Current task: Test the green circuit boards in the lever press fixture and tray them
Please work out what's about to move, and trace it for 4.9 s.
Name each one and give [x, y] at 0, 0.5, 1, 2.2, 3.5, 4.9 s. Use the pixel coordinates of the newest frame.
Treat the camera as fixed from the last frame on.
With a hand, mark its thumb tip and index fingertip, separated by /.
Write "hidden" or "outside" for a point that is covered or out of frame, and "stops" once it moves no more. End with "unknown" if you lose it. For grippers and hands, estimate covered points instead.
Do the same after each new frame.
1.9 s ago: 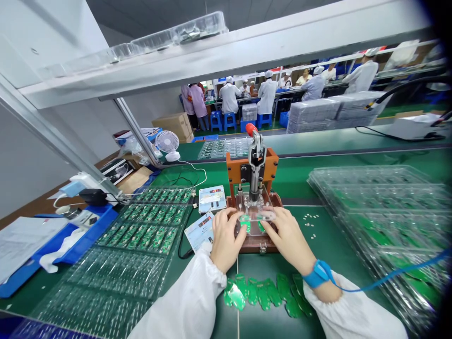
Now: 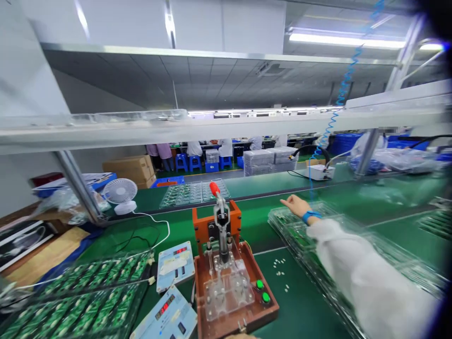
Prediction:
green circuit board: hidden hidden hidden outside [216, 306] [221, 296]
green circuit board: hidden hidden hidden outside [246, 292] [236, 289]

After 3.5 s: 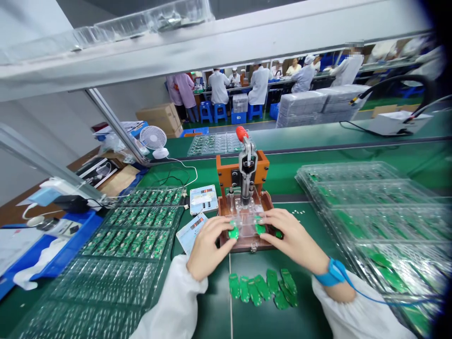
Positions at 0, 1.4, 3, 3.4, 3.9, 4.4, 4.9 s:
red-handled press lever: [242, 134] [242, 134] [250, 192] stops
green circuit board: [260, 228] [251, 225] stops
right hand: [262, 235]/[259, 227] [265, 140]/[264, 130] [248, 221]/[240, 215] [252, 219]/[246, 214] [258, 220]/[249, 211] [263, 222]/[246, 211] [260, 220]/[248, 208]

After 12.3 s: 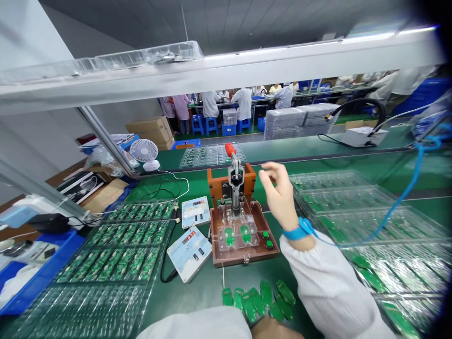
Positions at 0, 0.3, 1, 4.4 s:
right hand: [261, 172]/[260, 169] [256, 221]/[252, 220] [247, 237]/[243, 226] [313, 327]/[302, 317]

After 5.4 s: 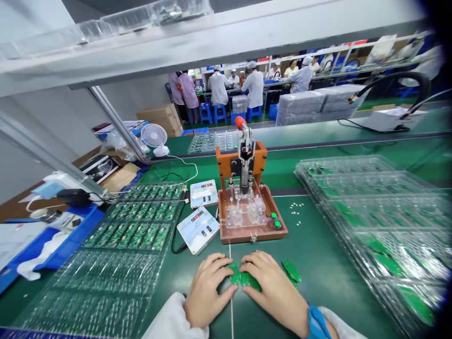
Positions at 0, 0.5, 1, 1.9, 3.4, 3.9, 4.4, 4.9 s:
red-handled press lever: [240, 123] [240, 123] [240, 123] [240, 122] [249, 176] stops
green circuit board: [234, 273] [230, 263] [237, 217] stops
green circuit board: [245, 279] [257, 272] [254, 215] stops
left hand: [232, 283]/[235, 276] [228, 269]/[230, 261] [237, 221]/[238, 217] [268, 266]/[273, 254] [269, 262]/[271, 256] [269, 262]/[272, 257] [215, 214]/[216, 204] [212, 232]/[209, 199]
right hand: [245, 288]/[238, 276] [261, 282]/[249, 266] [253, 222]/[249, 213] [248, 115]/[247, 116] [247, 207]/[248, 190] stops

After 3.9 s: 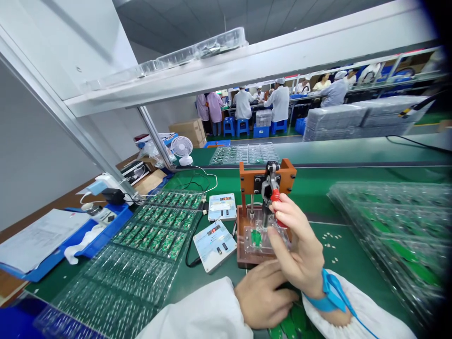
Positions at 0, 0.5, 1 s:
left hand: [294, 304]/[299, 297] [233, 230]/[235, 219] [228, 250]/[227, 213]

